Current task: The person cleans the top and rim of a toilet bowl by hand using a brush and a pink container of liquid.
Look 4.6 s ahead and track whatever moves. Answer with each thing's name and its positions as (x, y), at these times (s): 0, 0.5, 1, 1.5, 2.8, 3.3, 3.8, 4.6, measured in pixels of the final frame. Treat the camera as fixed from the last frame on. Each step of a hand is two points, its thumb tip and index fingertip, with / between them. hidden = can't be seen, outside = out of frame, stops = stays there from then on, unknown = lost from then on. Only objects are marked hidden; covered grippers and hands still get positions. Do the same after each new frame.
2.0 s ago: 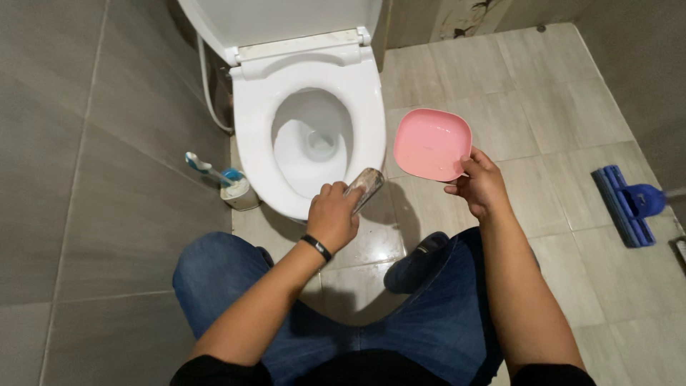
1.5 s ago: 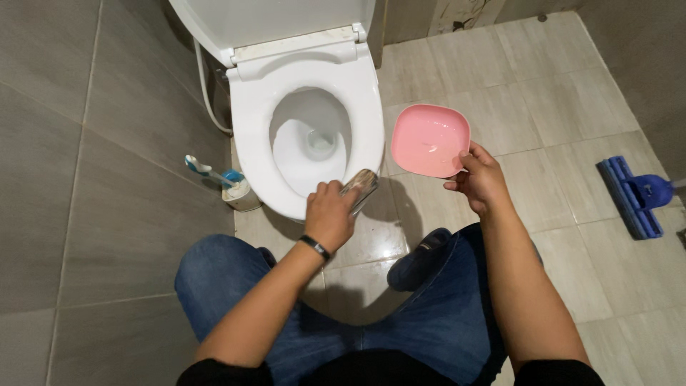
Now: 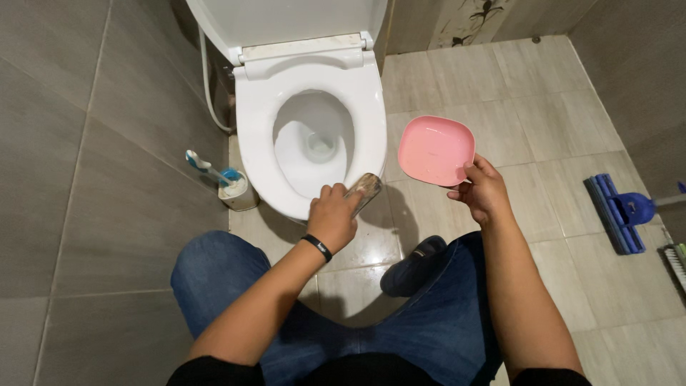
wooden scrub brush: (359, 195) (315, 209) (357, 179) (328, 200) (346, 156) (345, 162) (352, 149) (362, 147)
left hand: (348, 220)/(362, 192) (315, 240)/(314, 206) (352, 201)/(355, 174) (327, 227)/(328, 196) (353, 169)/(339, 148) (351, 179)/(340, 156) (357, 167)/(346, 143) (367, 170)/(359, 142)

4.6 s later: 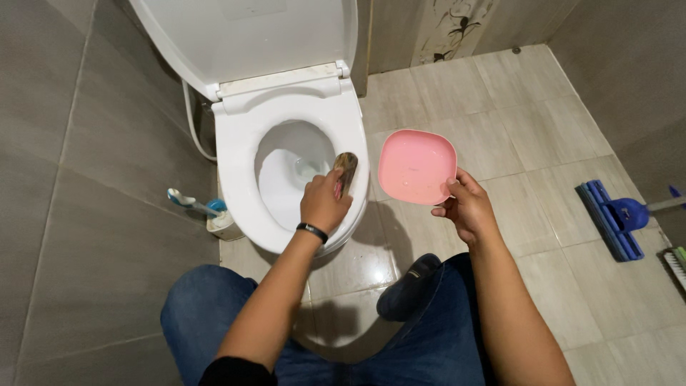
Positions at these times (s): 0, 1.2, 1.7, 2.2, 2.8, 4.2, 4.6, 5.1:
pink plastic container: (417, 167) (427, 161) (424, 158) (413, 156) (401, 154) stops
wooden scrub brush: (342, 176) (350, 143) (334, 156) (336, 140) (325, 134) (306, 125) (311, 110) (325, 108)
left hand: (349, 199)/(339, 171) (356, 165)/(351, 138) (340, 177)/(330, 151) (342, 159)/(332, 134) (337, 147)/(317, 131) (316, 142)/(304, 121) (319, 130)/(309, 106) (331, 132)/(325, 104)
right hand: (449, 179)/(441, 171) (458, 174)/(449, 167) (456, 170)/(446, 162) (445, 164)/(436, 158) (433, 160)/(424, 154) (433, 160)/(426, 152) (434, 159)/(427, 153) (429, 161)/(422, 155)

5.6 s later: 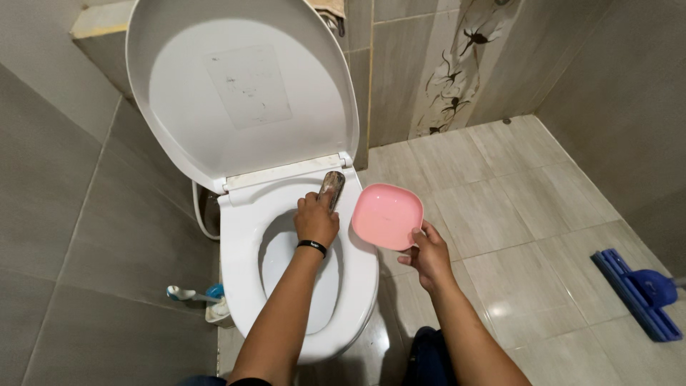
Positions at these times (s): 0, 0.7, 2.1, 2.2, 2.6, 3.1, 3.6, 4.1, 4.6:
pink plastic container: (387, 217) (397, 200) stops
wooden scrub brush: (330, 193) (319, 169) (297, 168) (302, 168) (344, 161) (289, 177) (306, 184) (302, 187) (271, 196)
left hand: (335, 215)/(330, 189) (327, 197)/(318, 173) (308, 193)/(289, 172) (316, 191)/(296, 171) (354, 189)/(343, 165) (300, 200)/(284, 178) (300, 206)/(304, 184) (298, 214)/(300, 190) (279, 213)/(266, 192)
right hand: (414, 229)/(411, 220) (421, 214)/(418, 209) stops

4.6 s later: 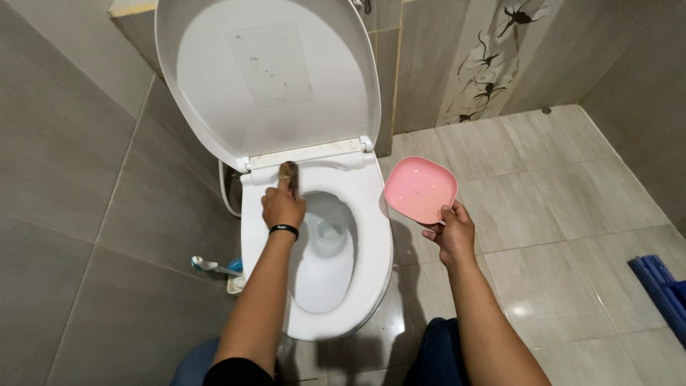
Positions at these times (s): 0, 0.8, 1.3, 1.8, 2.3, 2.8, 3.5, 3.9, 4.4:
pink plastic container: (420, 190) (425, 186) (428, 185) (427, 185) (398, 193) (347, 208) (308, 211) (293, 209) (273, 207)
wooden scrub brush: (288, 182) (369, 175) (370, 183) (375, 187) (362, 201) (362, 201) (344, 193) (309, 190) (291, 188)
left hand: (298, 199)/(287, 177) (358, 196)/(368, 178) (378, 205)/(366, 180) (385, 205)/(365, 176) (362, 198)/(358, 188) (319, 218)/(326, 217) (283, 224)/(295, 219) (267, 224)/(279, 218) (251, 224)/(262, 218)
right hand: (445, 206)/(441, 200) (449, 204)/(445, 198) (452, 203)/(449, 195) (453, 204)/(449, 195) (429, 203)/(422, 195) (409, 200)/(405, 197) (390, 211)/(388, 182) (375, 208)/(364, 181) (369, 200)/(351, 178)

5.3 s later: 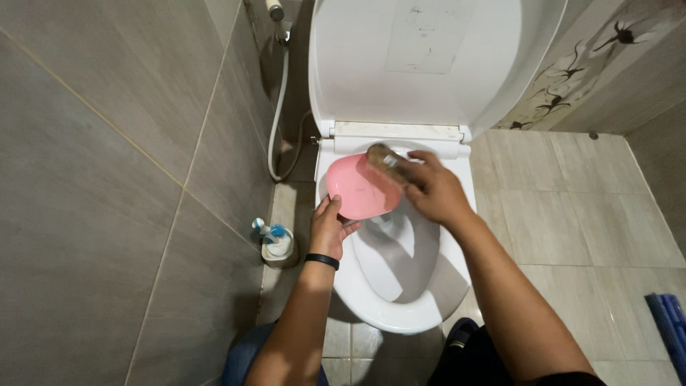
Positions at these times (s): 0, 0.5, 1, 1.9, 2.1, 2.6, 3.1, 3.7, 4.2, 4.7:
pink plastic container: (363, 187) (335, 176) (315, 168) (315, 169) (316, 167) (318, 166) (316, 166) (308, 172) (302, 178) (299, 180)
wooden scrub brush: (390, 164) (414, 160) (394, 174) (399, 145) (391, 139) (347, 140) (361, 138) (348, 144) (342, 161) (347, 169)
left hand: (337, 196)/(340, 188) (313, 192)/(317, 187) (295, 189)/(302, 184) (295, 189)/(300, 182) (295, 187)/(301, 181) (296, 186)/(300, 177) (296, 187)/(298, 178) (287, 192)/(287, 181) (279, 198)/(281, 187) (276, 201)/(278, 190)
right hand: (410, 189)/(399, 161) (423, 185)/(423, 161) (413, 198)/(401, 174) (421, 178)/(416, 152) (414, 173)/(412, 146) (382, 169)/(371, 144) (397, 164)/(391, 137) (382, 156)/(374, 138) (378, 168)/(371, 154) (388, 177)/(376, 158)

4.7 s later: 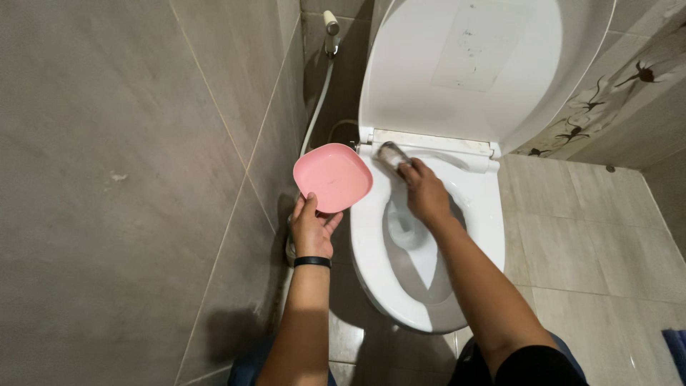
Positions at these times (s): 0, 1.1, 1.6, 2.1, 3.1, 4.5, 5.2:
pink plastic container: (332, 178) (328, 185) (330, 185) (333, 185) (316, 181) stops
wooden scrub brush: (397, 161) (393, 174) (454, 179) (396, 175) (361, 168) (375, 178) (382, 188)
left hand: (311, 195)/(310, 186) (307, 201)/(306, 191) (308, 202)/(308, 192) (311, 201)/(312, 193) (296, 200)/(296, 193) (297, 198)/(298, 190) (301, 198)/(302, 190)
right hand: (413, 183)/(403, 165) (405, 195)/(398, 177) (446, 200)/(458, 178) (398, 198)/(400, 176) (377, 190)/(363, 172) (390, 197)/(379, 176) (391, 213)/(387, 188)

